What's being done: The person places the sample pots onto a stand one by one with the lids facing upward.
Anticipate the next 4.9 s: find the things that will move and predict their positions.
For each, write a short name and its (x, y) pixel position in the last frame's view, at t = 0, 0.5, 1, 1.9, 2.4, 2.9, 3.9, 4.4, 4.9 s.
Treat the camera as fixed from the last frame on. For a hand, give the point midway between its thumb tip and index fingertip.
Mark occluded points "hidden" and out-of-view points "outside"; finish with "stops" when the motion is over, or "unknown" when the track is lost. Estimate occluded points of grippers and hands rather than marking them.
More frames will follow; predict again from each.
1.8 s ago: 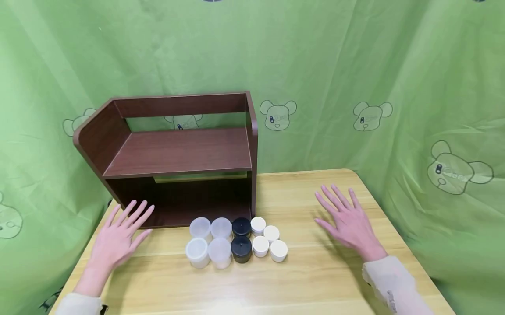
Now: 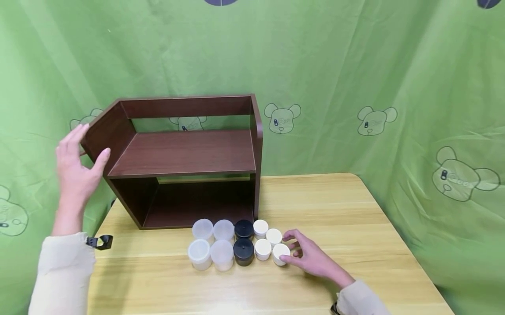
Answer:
small white sample pot: (281, 254) (281, 254) (281, 254) (283, 252) (280, 240) (276, 227) (236, 191) (210, 171) (194, 155)
right hand: (292, 245) (291, 252) (291, 252) (293, 250) (290, 238) (287, 226) (247, 192) (222, 172) (206, 155)

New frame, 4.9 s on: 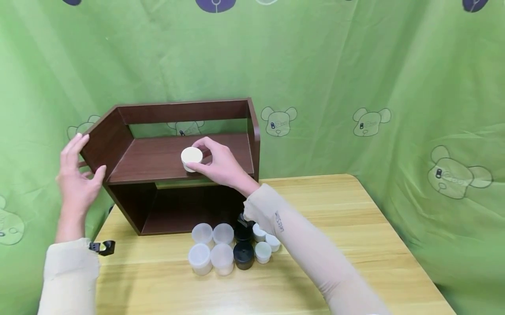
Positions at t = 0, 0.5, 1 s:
small white sample pot: (192, 158) (176, 143) (163, 139)
right hand: (204, 158) (188, 142) (176, 136)

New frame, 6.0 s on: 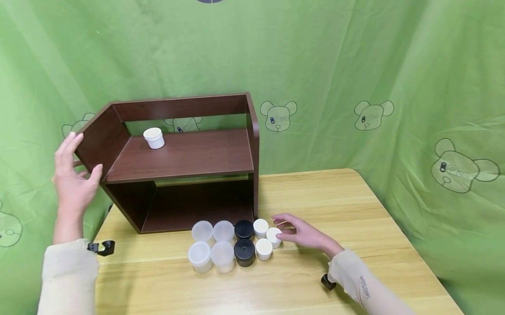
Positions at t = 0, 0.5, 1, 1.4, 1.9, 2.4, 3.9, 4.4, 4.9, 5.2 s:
small white sample pot: (274, 237) (274, 237) (274, 236) (274, 236) (276, 232) (274, 228) (251, 210) (233, 203) (212, 186) (201, 176)
right hand: (286, 225) (284, 233) (284, 235) (284, 234) (286, 229) (284, 226) (262, 208) (246, 201) (226, 184) (216, 175)

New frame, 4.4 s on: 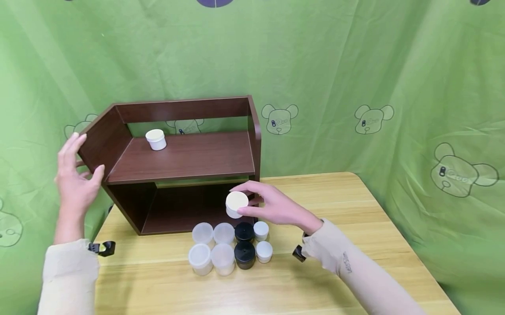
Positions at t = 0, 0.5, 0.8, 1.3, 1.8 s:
small white sample pot: (237, 204) (217, 187) (206, 177) (186, 159) (168, 150)
right hand: (247, 202) (228, 186) (218, 176) (197, 157) (180, 147)

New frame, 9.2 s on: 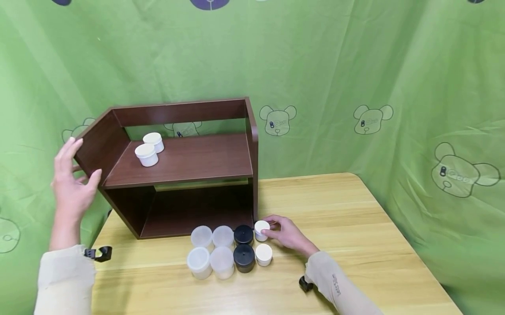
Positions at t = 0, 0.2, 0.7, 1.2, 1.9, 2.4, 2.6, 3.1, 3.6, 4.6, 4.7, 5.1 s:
small white sample pot: (262, 230) (263, 228) (264, 226) (265, 225) (257, 227) (239, 222) (231, 218) (209, 206) (191, 183) (177, 154) (176, 152) (172, 147)
right hand: (274, 225) (275, 224) (277, 221) (277, 219) (269, 223) (251, 219) (243, 215) (222, 203) (204, 180) (190, 150) (189, 148) (185, 143)

